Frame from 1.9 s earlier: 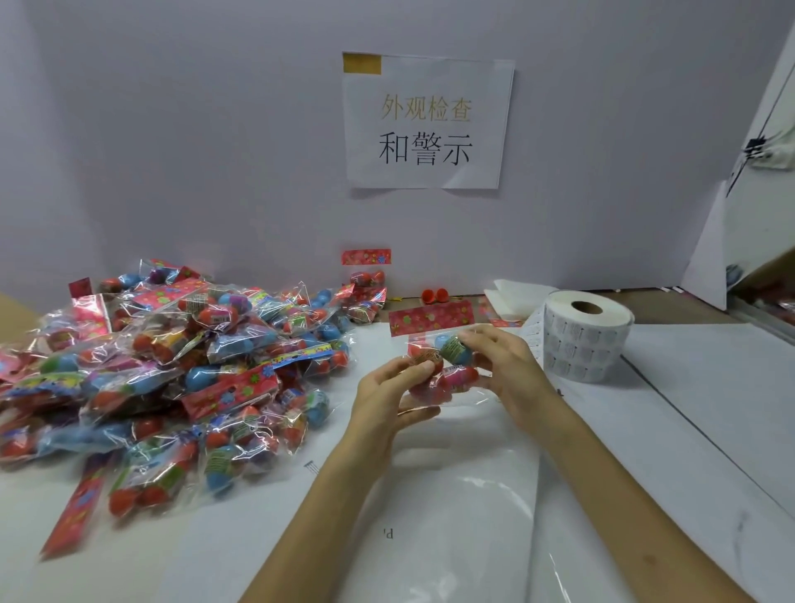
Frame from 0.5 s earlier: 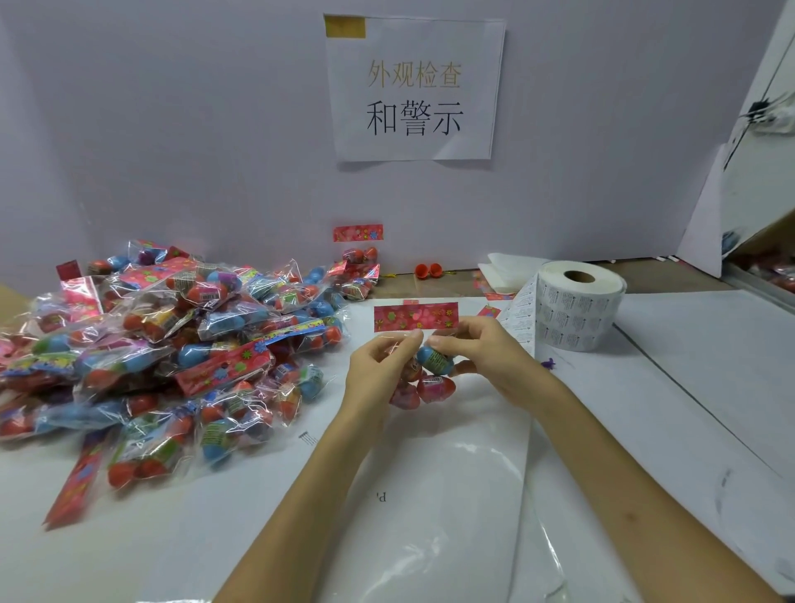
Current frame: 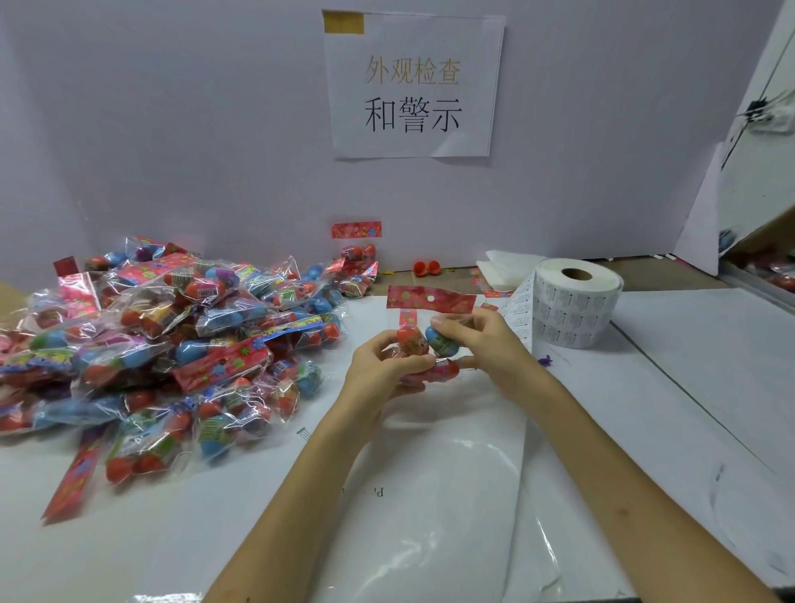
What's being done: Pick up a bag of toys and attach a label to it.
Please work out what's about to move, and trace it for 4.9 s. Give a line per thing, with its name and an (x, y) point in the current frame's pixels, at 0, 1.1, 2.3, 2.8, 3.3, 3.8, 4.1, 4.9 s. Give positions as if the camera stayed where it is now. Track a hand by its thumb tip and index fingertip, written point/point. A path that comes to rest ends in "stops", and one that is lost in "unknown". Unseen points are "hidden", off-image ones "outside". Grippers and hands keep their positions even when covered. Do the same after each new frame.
clear bag of egg toys with red header: (429, 342) (387, 345) (387, 351) stops
long white label backing strip: (470, 413) (477, 408) (455, 396) (450, 401) (450, 402) (452, 404) (456, 404) (461, 408)
left hand: (434, 360)/(424, 339) (397, 348)/(354, 314) (444, 390)/(436, 332) (439, 396)/(444, 327) (437, 396)/(445, 330) (434, 386)/(451, 332) (443, 390)/(458, 331) (443, 413)/(475, 349)
right hand: (429, 316)/(431, 322) (508, 322)/(536, 300) (497, 308)/(515, 285) (453, 353)/(458, 335) (456, 346)/(459, 340) (484, 334)/(477, 331) (471, 355)/(474, 338) (478, 338)/(478, 337)

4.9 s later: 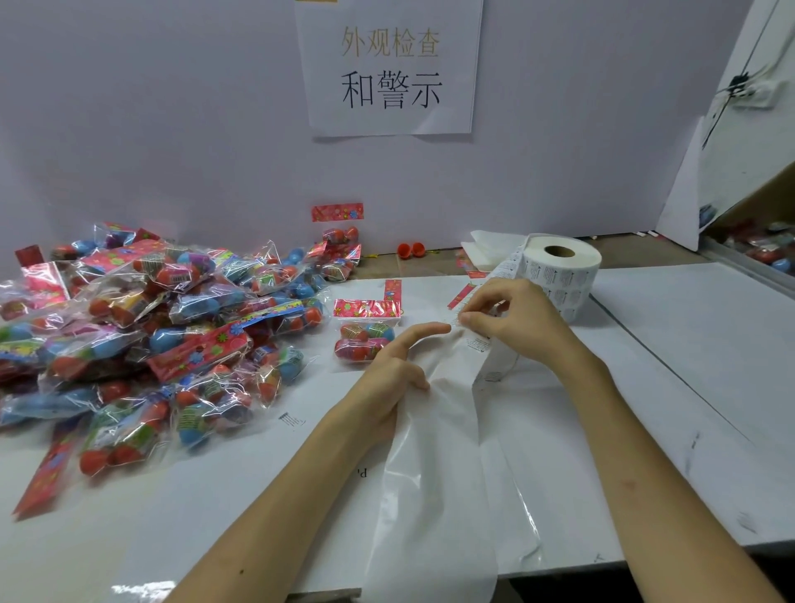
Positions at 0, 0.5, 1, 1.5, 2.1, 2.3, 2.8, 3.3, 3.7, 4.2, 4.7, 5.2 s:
clear bag of egg toys with red header: (366, 334) (366, 334) (366, 334) (366, 334) (366, 334) (366, 334) (366, 334) (366, 334) (364, 333) (379, 322) (372, 319) (344, 305)
long white label backing strip: (445, 388) (448, 389) (455, 394) (484, 403) (441, 398) stops
small white printed label: (476, 342) (472, 339) (468, 337) (471, 313) (418, 316) (410, 312) (414, 317) (421, 313) (406, 310) (408, 299) (409, 289) (390, 297)
left hand: (427, 393)/(457, 328) (427, 390)/(449, 326) (436, 396)/(465, 335) (475, 357)/(497, 354) (406, 303)/(421, 322) (405, 312)/(414, 327) (417, 320)/(418, 325) (350, 323)/(353, 296) (368, 324)/(332, 316) (395, 343)/(340, 291) (383, 328)/(368, 316) (367, 322)/(354, 310)
right hand: (461, 317)/(460, 317) (461, 333)/(465, 322) (463, 323)/(466, 322) (469, 291)/(469, 295) (420, 309)/(422, 312) (410, 318)/(414, 301) (416, 310)/(413, 309) (423, 303)/(420, 311) (422, 303)/(407, 306) (420, 311)/(410, 293) (421, 302)/(410, 288) (414, 309)/(388, 301)

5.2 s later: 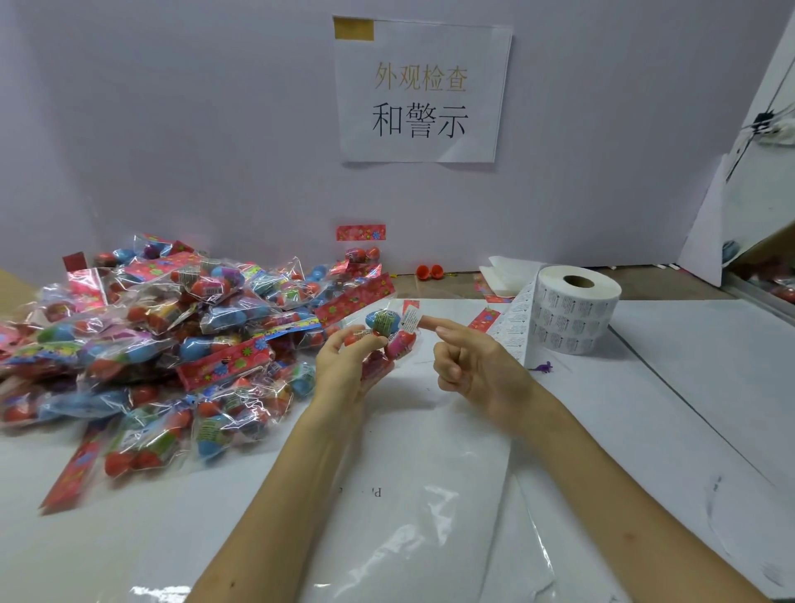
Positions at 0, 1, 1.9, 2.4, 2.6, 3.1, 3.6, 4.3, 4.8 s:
clear bag of egg toys with red header: (373, 327) (355, 326) (351, 328) (352, 326) (352, 327) (362, 323) (395, 325) (399, 330) (404, 330)
small white printed label: (411, 320) (399, 325) (391, 326) (392, 328) (391, 329) (404, 333) (425, 342) (422, 346) (432, 345)
left hand: (386, 341)/(373, 329) (379, 319)/(367, 314) (377, 319)/(366, 315) (384, 326)/(362, 323) (385, 327)/(362, 324) (396, 332)/(373, 321) (415, 339)/(398, 318) (421, 335)/(401, 323) (432, 353)/(408, 325)
right hand: (434, 332)/(409, 322) (425, 340)/(397, 325) (409, 352)/(390, 320) (400, 367)/(394, 318) (403, 368)/(394, 314) (422, 332)/(428, 312) (432, 332)/(426, 345) (423, 336)/(429, 350) (430, 332)/(432, 352)

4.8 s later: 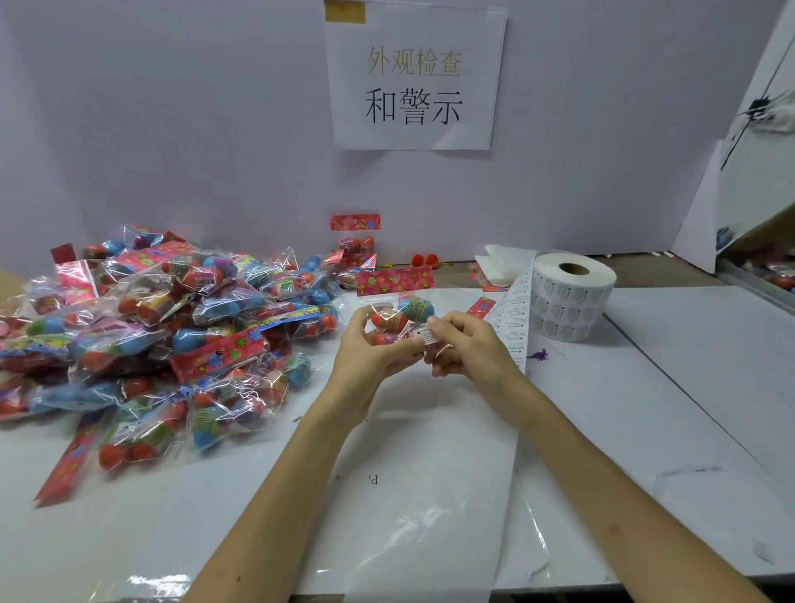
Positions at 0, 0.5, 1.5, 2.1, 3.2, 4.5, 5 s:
clear bag of egg toys with red header: (397, 316) (402, 315) (399, 314) (408, 301) (426, 349) (419, 325) (505, 273)
small white printed label: (427, 333) (424, 338) (421, 336) (425, 325) hidden (437, 353) (483, 292)
left hand: (428, 342)/(403, 314) (427, 335)/(406, 314) (426, 326)/(405, 311) (415, 329)/(374, 307) (418, 331)/(416, 338) (424, 338)/(420, 323) unknown
right hand: (426, 321)/(427, 341) (423, 325)/(430, 343) (422, 322)/(427, 339) (435, 315)/(436, 326) (432, 321)/(430, 327) (472, 289)/(473, 273) (544, 258)/(539, 253)

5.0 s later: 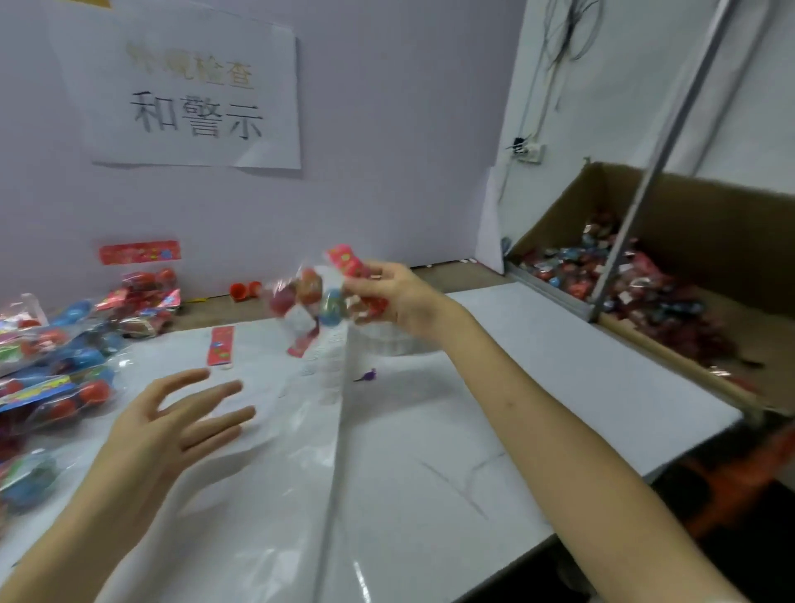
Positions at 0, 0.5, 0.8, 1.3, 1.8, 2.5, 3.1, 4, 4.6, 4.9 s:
clear bag of egg toys with creased red header: (147, 318) (147, 318) (147, 318) (147, 318) (148, 319) (176, 360) (175, 404) (169, 419) (167, 429) (145, 438)
long white label backing strip: (298, 429) (298, 429) (298, 429) (298, 429) (298, 429) (298, 429) (298, 429) (298, 429) (298, 429) (298, 454)
right hand: (354, 280)/(349, 275) (486, 293)/(479, 286) (381, 253)/(366, 249) (134, 318)/(170, 280) (163, 328)/(170, 303) (226, 392)/(232, 305) (219, 366)/(209, 367) (214, 386)/(213, 381) (234, 359)/(231, 369) (323, 343)/(346, 308)

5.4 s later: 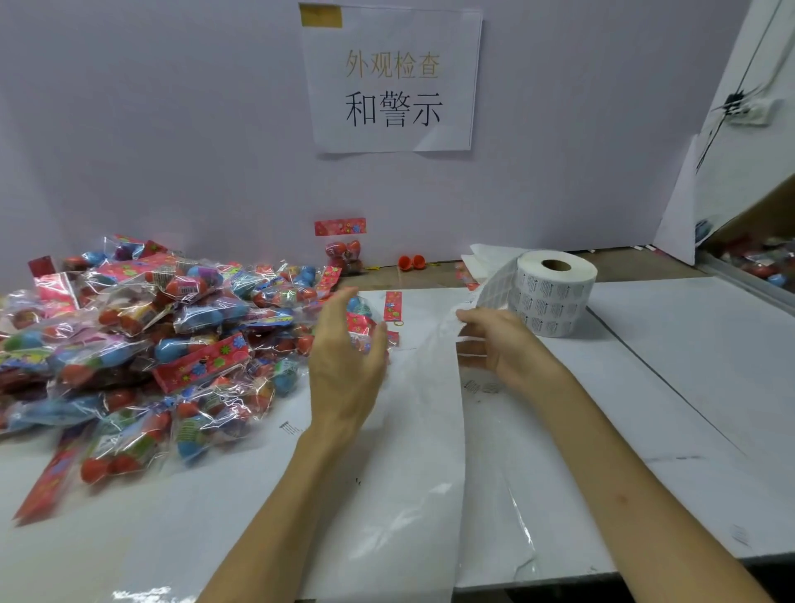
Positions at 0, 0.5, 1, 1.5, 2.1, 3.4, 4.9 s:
small white printed label: hidden hidden (432, 344) (444, 355) (453, 366) (437, 327) (419, 295)
left hand: (384, 324)/(364, 292) (438, 370)/(434, 327) (426, 351)/(426, 336) (442, 351)/(436, 344) (451, 356)/(448, 355) (429, 337)/(404, 347) (392, 314)/(380, 322)
right hand: (454, 315)/(449, 322) (438, 335)/(429, 333) (435, 345)/(428, 344) (449, 362)/(439, 353) (458, 374)/(450, 367) (437, 330)/(439, 340) (438, 310)/(416, 301)

